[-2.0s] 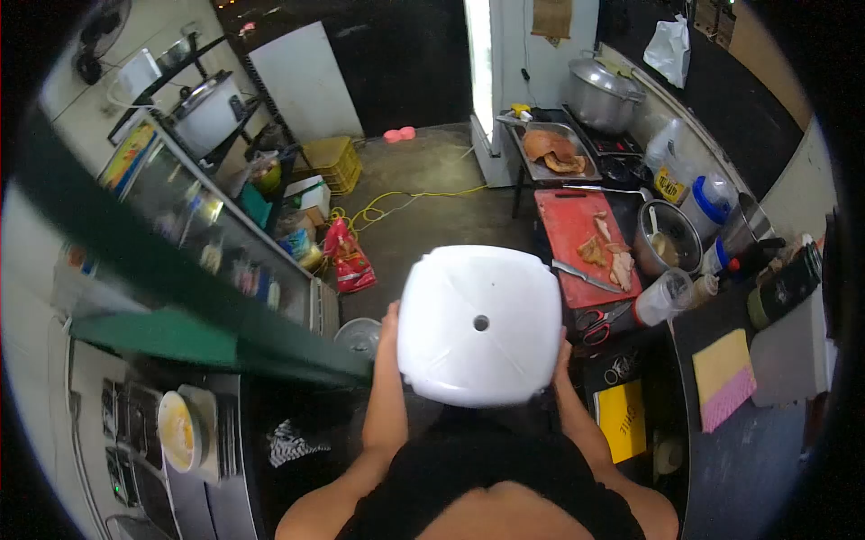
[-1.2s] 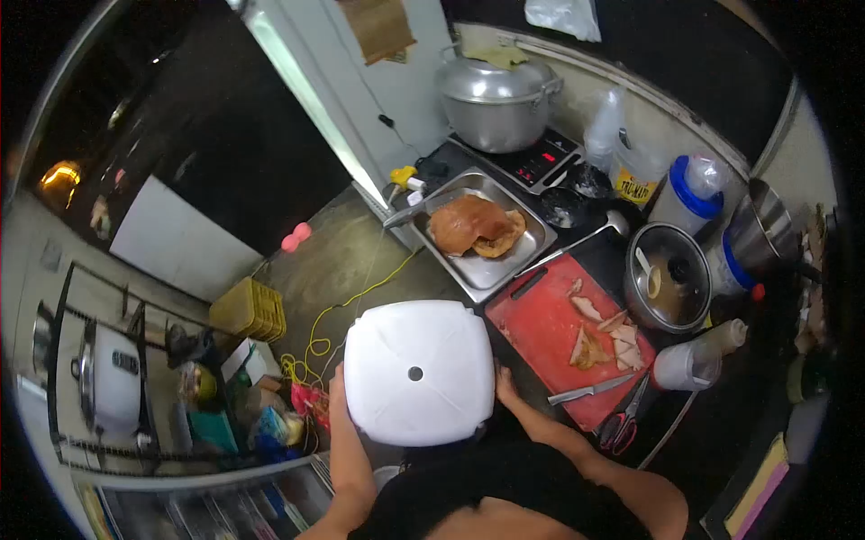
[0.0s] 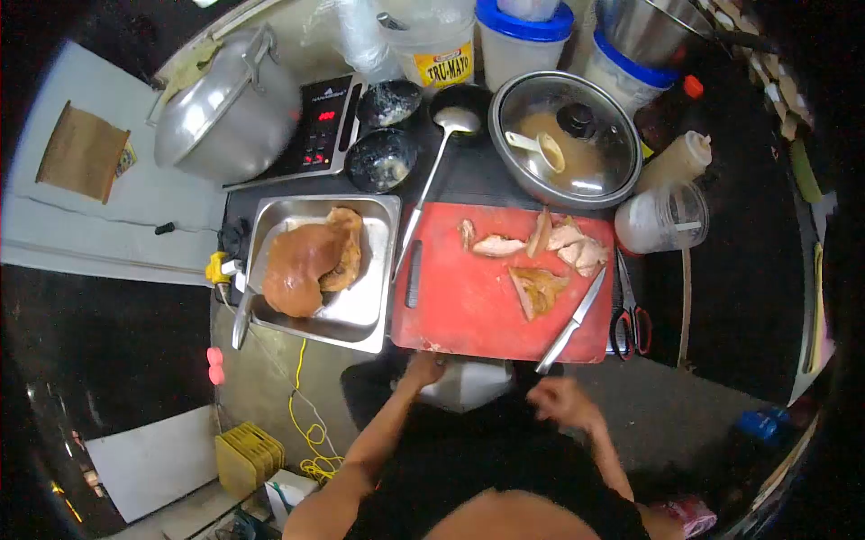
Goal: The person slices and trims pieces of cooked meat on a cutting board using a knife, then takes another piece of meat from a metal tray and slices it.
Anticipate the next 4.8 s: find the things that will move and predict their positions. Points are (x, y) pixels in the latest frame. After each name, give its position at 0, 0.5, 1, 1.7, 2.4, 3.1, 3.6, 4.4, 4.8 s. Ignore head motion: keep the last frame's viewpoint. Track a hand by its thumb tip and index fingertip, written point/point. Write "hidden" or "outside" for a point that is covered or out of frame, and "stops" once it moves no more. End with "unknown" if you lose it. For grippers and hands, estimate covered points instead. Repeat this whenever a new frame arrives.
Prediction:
steel kitchen knife: (572, 323) (576, 322) (592, 328) (587, 366) (576, 349) (547, 330) (548, 333) (543, 327) (541, 319)
left hand: (446, 357)/(439, 350) (458, 299)/(459, 291) (457, 257)/(448, 256) (528, 329)/(541, 305) (524, 329)/(539, 307) (520, 319)/(525, 292) (526, 320)/(524, 298) stops
right hand: (531, 397)/(534, 401) (570, 323)/(595, 300) (590, 338)/(604, 311) (579, 380)/(597, 352) (562, 375)/(577, 357) (550, 373)/(559, 350) (554, 377)/(558, 354) (550, 373)/(554, 350) (548, 362)/(550, 341)

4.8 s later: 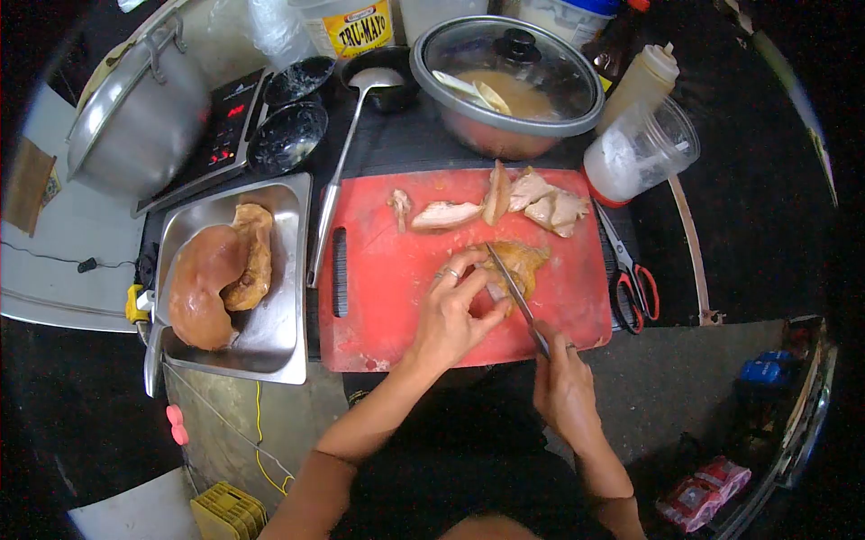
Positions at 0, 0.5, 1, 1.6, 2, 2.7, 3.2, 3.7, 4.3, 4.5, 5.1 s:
steel kitchen knife: (520, 302) (514, 288) (505, 272) (507, 272) (516, 290) (545, 347) (602, 300) (598, 276) (600, 286) (606, 289) (581, 282)
short pale meat slice: hidden hidden hidden hidden hidden (472, 285) (483, 273) (491, 261) (493, 254) (501, 261) (504, 272)
left hand: (503, 302)/(492, 278) (500, 298)/(492, 276) (502, 297)/(494, 273) (506, 299)/(500, 275) (509, 301)/(502, 278) (477, 295)/(476, 263) (487, 289)/(475, 249) (494, 262)/(494, 238) (507, 249)/(499, 201) (513, 248)/(507, 204) (512, 256)/(511, 218)
right hand: (545, 356)/(542, 326) (539, 357)/(537, 311) (531, 336)/(526, 289) (534, 341)/(528, 294) (539, 356)/(535, 307) (578, 407)/(578, 377) (600, 351)/(602, 321) (590, 325)/(592, 299) (586, 326)/(600, 285) (588, 330)/(597, 296) (565, 311)/(564, 297)

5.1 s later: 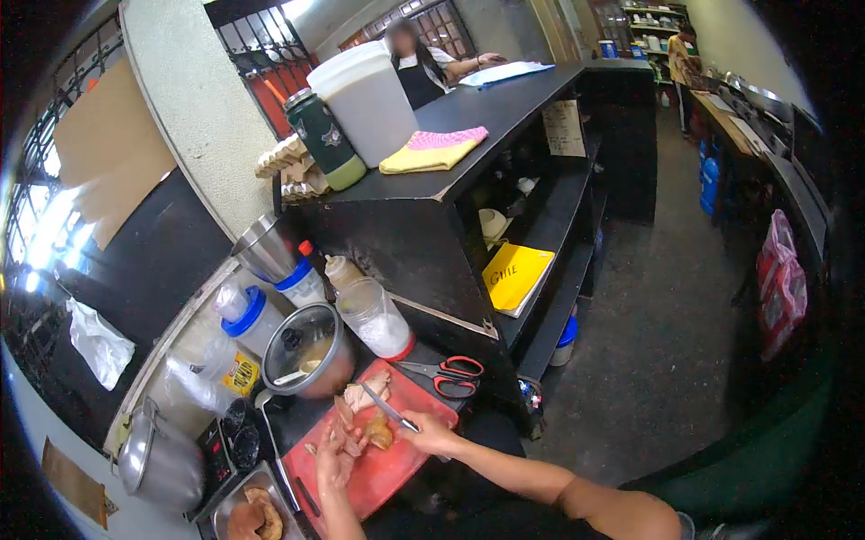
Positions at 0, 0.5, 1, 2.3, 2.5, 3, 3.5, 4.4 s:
steel kitchen knife: (392, 412) (393, 412) (391, 410) (401, 409) (398, 408) (393, 412) (333, 424) (336, 415)
short pale meat slice: (351, 441) (350, 442) (352, 440) (321, 416) (319, 414) (321, 412) (342, 433) (343, 433)
left hand: (341, 433)/(335, 418) (339, 432)/(332, 420) (344, 434)/(335, 417) (318, 417)/(306, 398) (319, 418)/(307, 398) (319, 413)/(316, 400) (337, 423)/(339, 411) (335, 428)/(338, 412)
right hand: (396, 431)/(396, 425) (399, 432)/(401, 427) (401, 434)/(400, 427) (402, 430)/(402, 424) (402, 426)/(400, 421) (397, 425)/(396, 428) (354, 429)/(332, 411) (353, 420)/(336, 408)

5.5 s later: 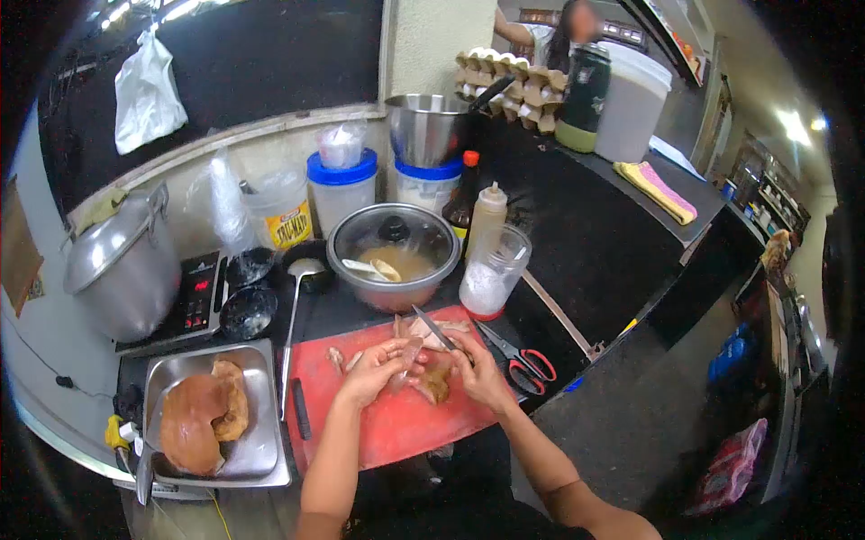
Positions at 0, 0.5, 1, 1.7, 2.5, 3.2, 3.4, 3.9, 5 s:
steel kitchen knife: (441, 335) (442, 349) (492, 371) (491, 372) (483, 377) (426, 387) (424, 383) (401, 345) (418, 334)
short pale meat slice: (407, 360) (414, 364) (439, 326) (424, 330) stops
long pale meat slice: (354, 360) (354, 360) (354, 360) (354, 360) (381, 351) (386, 342) (390, 341) (389, 346) (396, 347)
left hand: (410, 358)/(419, 343) (415, 360)/(424, 346) (442, 326)/(440, 317) (374, 345)/(371, 334) (387, 354)/(387, 338) (383, 344)/(394, 326) (385, 345)/(395, 326) (389, 345)/(395, 323) (396, 346)/(405, 325)
right hand: (454, 355)/(445, 333) (454, 367)/(446, 346) (500, 357)/(491, 346) (498, 361)/(489, 349) (486, 364)/(478, 353) (416, 370)/(409, 341) (412, 368)/(404, 338) (415, 364)/(407, 339) (429, 351)/(424, 327)

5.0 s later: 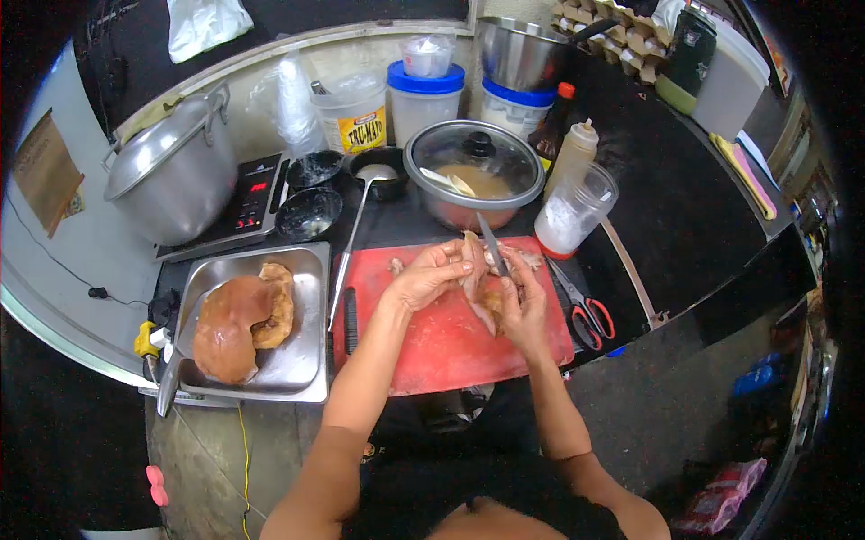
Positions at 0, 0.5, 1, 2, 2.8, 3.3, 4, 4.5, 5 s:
steel kitchen knife: (496, 256) (482, 267) (482, 264) (484, 267) (475, 271) (476, 271) (469, 270) (487, 262) (541, 309)
long pale meat slice: (472, 266) (463, 277) (460, 281) (452, 283) (452, 275) (449, 281) (450, 275) (453, 271) (439, 246)
left hand: (472, 265)/(483, 245) (465, 255)/(482, 243) (465, 262)/(478, 254) (465, 268)/(478, 257) (459, 262)/(470, 249) (462, 265)/(473, 258) (456, 253)/(469, 249) (456, 257)/(472, 251) (439, 243)/(445, 229)
right hand: (505, 277)/(504, 250) (498, 290)/(496, 253) (503, 285)/(490, 257) (500, 287)/(491, 259) (490, 291)/(482, 269) (490, 290)/(484, 263) (482, 289)/(478, 261) (496, 278)/(492, 254) (546, 275)/(543, 256)

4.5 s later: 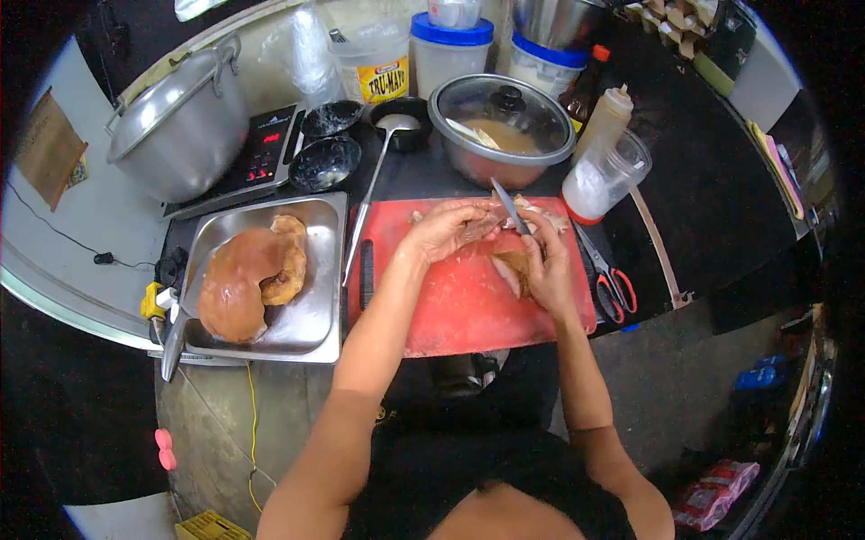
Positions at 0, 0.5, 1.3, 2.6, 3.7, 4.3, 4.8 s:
steel kitchen knife: (516, 219) (569, 274) (581, 288) (535, 305) stops
long pale meat slice: (478, 227) (464, 200) (527, 242) stops
left hand: (482, 212)/(499, 207) (465, 196)/(471, 182) (502, 228)/(510, 218) (509, 300)/(504, 271) (508, 299)/(503, 272) (507, 299)/(502, 275) (482, 289)/(490, 257)
right hand: (526, 236)/(522, 211) (577, 238)/(574, 218) (589, 276)/(587, 259) (557, 353)/(553, 318) (565, 365)/(557, 321) stops

